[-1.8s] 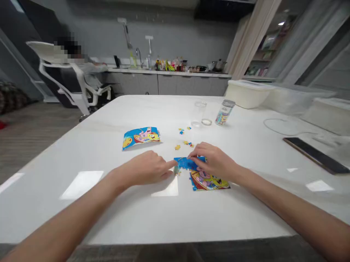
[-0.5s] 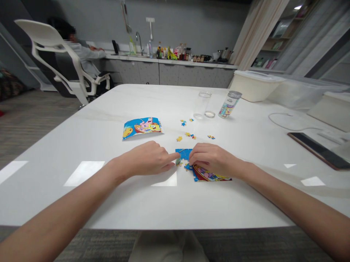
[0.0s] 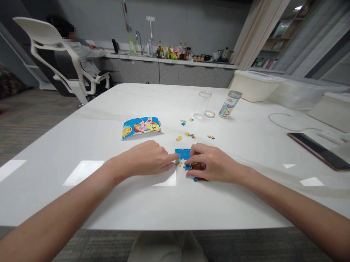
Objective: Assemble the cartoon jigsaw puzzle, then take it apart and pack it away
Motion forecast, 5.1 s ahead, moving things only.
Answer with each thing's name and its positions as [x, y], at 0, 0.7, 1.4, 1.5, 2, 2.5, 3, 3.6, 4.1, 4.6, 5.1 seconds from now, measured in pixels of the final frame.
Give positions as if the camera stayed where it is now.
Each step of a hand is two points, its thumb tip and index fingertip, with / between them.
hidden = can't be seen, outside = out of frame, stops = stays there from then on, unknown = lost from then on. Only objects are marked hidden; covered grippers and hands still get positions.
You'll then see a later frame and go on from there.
blue puzzle piece: [186, 167] [184, 166] [184, 165] [184, 165] [184, 163] [196, 139] [197, 141] [188, 153] [186, 161] stops
left hand: [171, 163]/[171, 161] [171, 166]/[167, 170] [172, 166]/[170, 169] [171, 166]/[170, 169] [170, 167]/[168, 169] [171, 166]/[172, 167] stops
right hand: [188, 173]/[187, 167] [187, 169]/[183, 166] [187, 166]/[184, 168] [187, 166]/[184, 168] [187, 165]/[182, 162] [197, 141]/[195, 135] [197, 142]/[196, 139] [191, 156]/[186, 156] [189, 159]/[187, 161] stops

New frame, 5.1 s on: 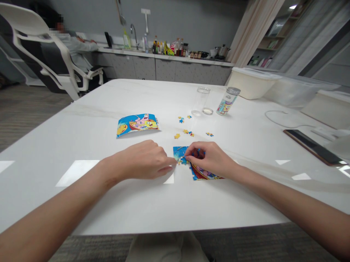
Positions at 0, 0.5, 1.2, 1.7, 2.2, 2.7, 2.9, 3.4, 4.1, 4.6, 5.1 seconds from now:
blue puzzle piece: [184, 159] [189, 152] [188, 159] [189, 161] [187, 161] [188, 162] [187, 161] [185, 166] [185, 158] [186, 157] [190, 159]
left hand: [167, 164]/[170, 166] [168, 165]/[171, 165] [167, 165]/[171, 165] [186, 159]/[181, 163] [186, 162]/[182, 165] [189, 164]/[182, 165] [185, 162]/[180, 166] [179, 168]/[181, 170] [182, 157]/[178, 163] [184, 156]/[179, 164] [168, 161]/[164, 160]
right hand: [187, 157]/[186, 160] [190, 151]/[190, 151] [193, 159]/[189, 159] [190, 159]/[196, 155] [188, 164]/[195, 157] [188, 161]/[188, 160] [188, 163]/[189, 161] [189, 150]/[194, 152] [188, 158]/[189, 161] [187, 161]/[189, 163] [191, 158]/[190, 159]

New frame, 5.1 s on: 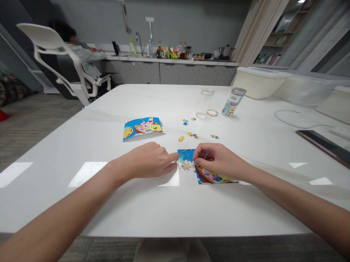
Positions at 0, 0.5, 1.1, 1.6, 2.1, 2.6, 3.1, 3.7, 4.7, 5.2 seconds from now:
blue puzzle piece: [194, 162] [187, 167] [211, 129] [208, 132] [207, 132] [210, 130] stops
yellow and blue puzzle piece: [184, 120] [184, 120] [184, 120] [184, 120] [184, 120] [184, 120] [184, 120] [184, 120] [183, 119] [189, 135]
right hand: [196, 161]/[195, 162] [190, 171]/[187, 171] [214, 127]/[213, 130] [211, 133]/[211, 133] [209, 134]/[209, 134] [218, 132]/[215, 133] [218, 135]/[215, 137] [195, 128]/[192, 127] [187, 120]/[185, 120] [188, 142]/[187, 141]

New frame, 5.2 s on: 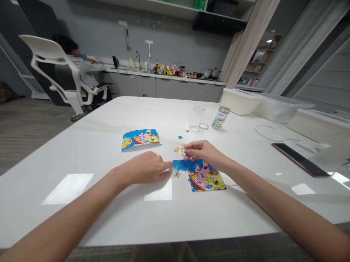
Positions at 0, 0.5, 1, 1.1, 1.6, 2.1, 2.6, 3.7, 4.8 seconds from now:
yellow puzzle piece: [177, 150] [177, 150] [177, 150] [177, 150] [177, 148] [180, 144] [186, 148] [179, 184] [178, 185]
left hand: [167, 171]/[164, 170] [167, 171]/[165, 169] [166, 169]/[164, 169] [167, 160]/[166, 158] [177, 149]/[175, 148] [180, 144]/[179, 147] [183, 149]/[183, 149] [166, 183]/[177, 178] [167, 185]/[177, 179]
right hand: [184, 153]/[183, 152] [189, 149]/[187, 149] [197, 146]/[193, 147] [196, 147]/[190, 147] [194, 147]/[190, 148] [187, 151]/[183, 147] [188, 150]/[189, 151] [181, 186]/[180, 187] [181, 191]/[182, 197]

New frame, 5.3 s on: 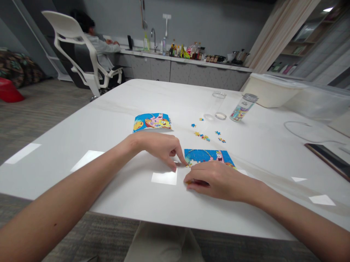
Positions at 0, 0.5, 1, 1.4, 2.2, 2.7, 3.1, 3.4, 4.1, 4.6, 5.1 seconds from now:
left hand: [175, 170]/[187, 167] [175, 171]/[186, 166] [175, 171]/[187, 167] [174, 171]/[187, 167] [178, 171]/[188, 166] [185, 157]/[186, 153] [186, 155]/[187, 152] [185, 156]/[188, 151] [189, 163]/[189, 150] [187, 158]/[188, 149] [185, 156]/[188, 150]
right hand: [189, 185]/[188, 189] [192, 188]/[192, 182] [194, 175]/[189, 171] [197, 175]/[191, 178] [204, 147]/[201, 152] [213, 146]/[218, 156] [213, 148]/[218, 157] [217, 142]/[222, 153] [216, 142]/[221, 152] [219, 134]/[216, 135] [224, 135]/[220, 135]

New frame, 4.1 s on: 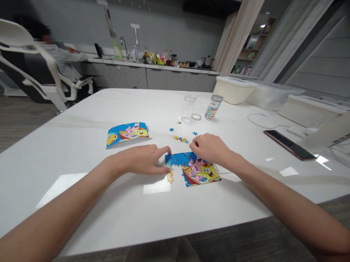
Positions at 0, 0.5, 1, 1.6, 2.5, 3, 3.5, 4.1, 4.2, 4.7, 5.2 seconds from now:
blue puzzle piece: [195, 133] [195, 133] [195, 133] [195, 133] [195, 133] [194, 134] [182, 149] [178, 165] [179, 166] [177, 166] [179, 170]
left hand: [170, 169]/[170, 156] [167, 165]/[169, 155] [165, 163]/[169, 156] [166, 162]/[169, 155] [166, 161]/[168, 156] [166, 161]/[169, 155] [166, 162]/[169, 157] [168, 173]/[178, 177] [168, 173]/[178, 174] [176, 172]/[175, 172] [173, 173]/[179, 177]
right hand: [193, 143]/[199, 152] [196, 135]/[193, 136] [201, 135]/[198, 135] [206, 136]/[200, 135] [200, 134]/[195, 131] [197, 136]/[193, 136] [185, 149]/[180, 150] [180, 165]/[176, 165] [182, 161]/[177, 162] [191, 170]/[186, 170] [190, 171]/[189, 170]

